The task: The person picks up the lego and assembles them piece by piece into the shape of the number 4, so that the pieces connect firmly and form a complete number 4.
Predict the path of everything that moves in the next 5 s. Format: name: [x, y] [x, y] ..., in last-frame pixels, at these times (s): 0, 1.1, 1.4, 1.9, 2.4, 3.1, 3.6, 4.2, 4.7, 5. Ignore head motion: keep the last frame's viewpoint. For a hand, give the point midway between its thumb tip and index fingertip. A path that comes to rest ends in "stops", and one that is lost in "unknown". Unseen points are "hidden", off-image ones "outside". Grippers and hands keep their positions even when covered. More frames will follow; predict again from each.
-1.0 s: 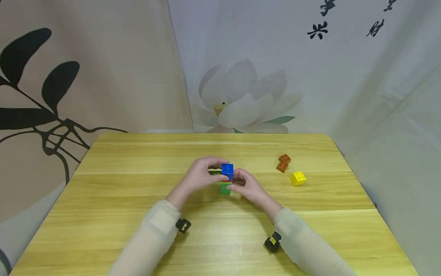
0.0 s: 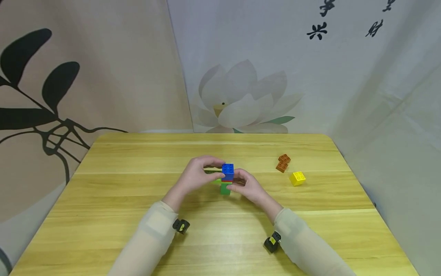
left hand: [221, 169] [221, 169] [218, 169] [209, 170] [204, 171] [199, 174] stops
right hand: [224, 181] [224, 180] [224, 180] [224, 181] [228, 180] [266, 175] [287, 173] [294, 175] stops

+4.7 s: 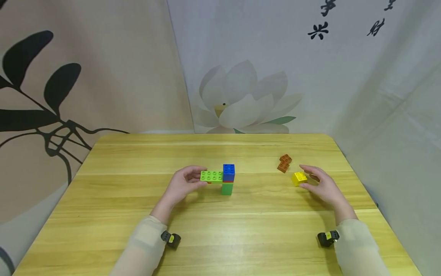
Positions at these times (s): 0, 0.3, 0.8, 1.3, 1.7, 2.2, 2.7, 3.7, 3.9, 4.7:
yellow square lego brick: [299, 179] [300, 179] [297, 181] [283, 173] [264, 166] [243, 164] [219, 166] [206, 171] stops
right hand: [295, 175] [297, 176] [295, 179] [280, 172] [262, 166] [242, 164] [217, 166] [204, 170] stops

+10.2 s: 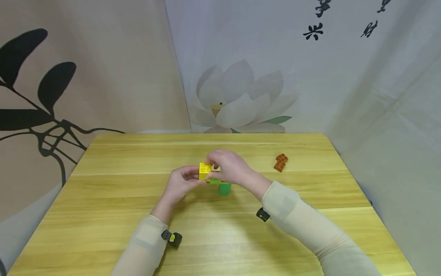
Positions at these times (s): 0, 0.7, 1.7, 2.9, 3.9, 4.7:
flat brown lego piece: [279, 166] [279, 166] hidden [279, 166] [279, 166] [262, 162]
right hand: [203, 173] [210, 166] [257, 168] [278, 165] [278, 166] [261, 162]

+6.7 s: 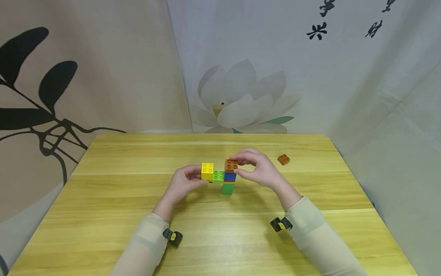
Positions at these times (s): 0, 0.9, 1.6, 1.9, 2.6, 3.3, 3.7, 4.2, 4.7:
right hand: [229, 165] [228, 166] [229, 166] [229, 166] [229, 167] [228, 166] [236, 164] [252, 167] [273, 165]

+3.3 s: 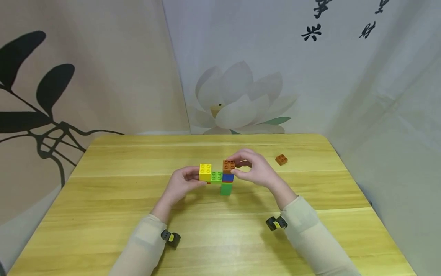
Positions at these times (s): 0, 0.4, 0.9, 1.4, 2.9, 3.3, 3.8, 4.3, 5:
flat brown lego piece: [281, 159] [281, 159] [281, 159] [281, 159] [281, 159] [282, 159] [276, 162] [270, 161] [237, 154]
right hand: [225, 166] [233, 165] [250, 167] [270, 165] [279, 159] [278, 159] [271, 161] [265, 160] [231, 153]

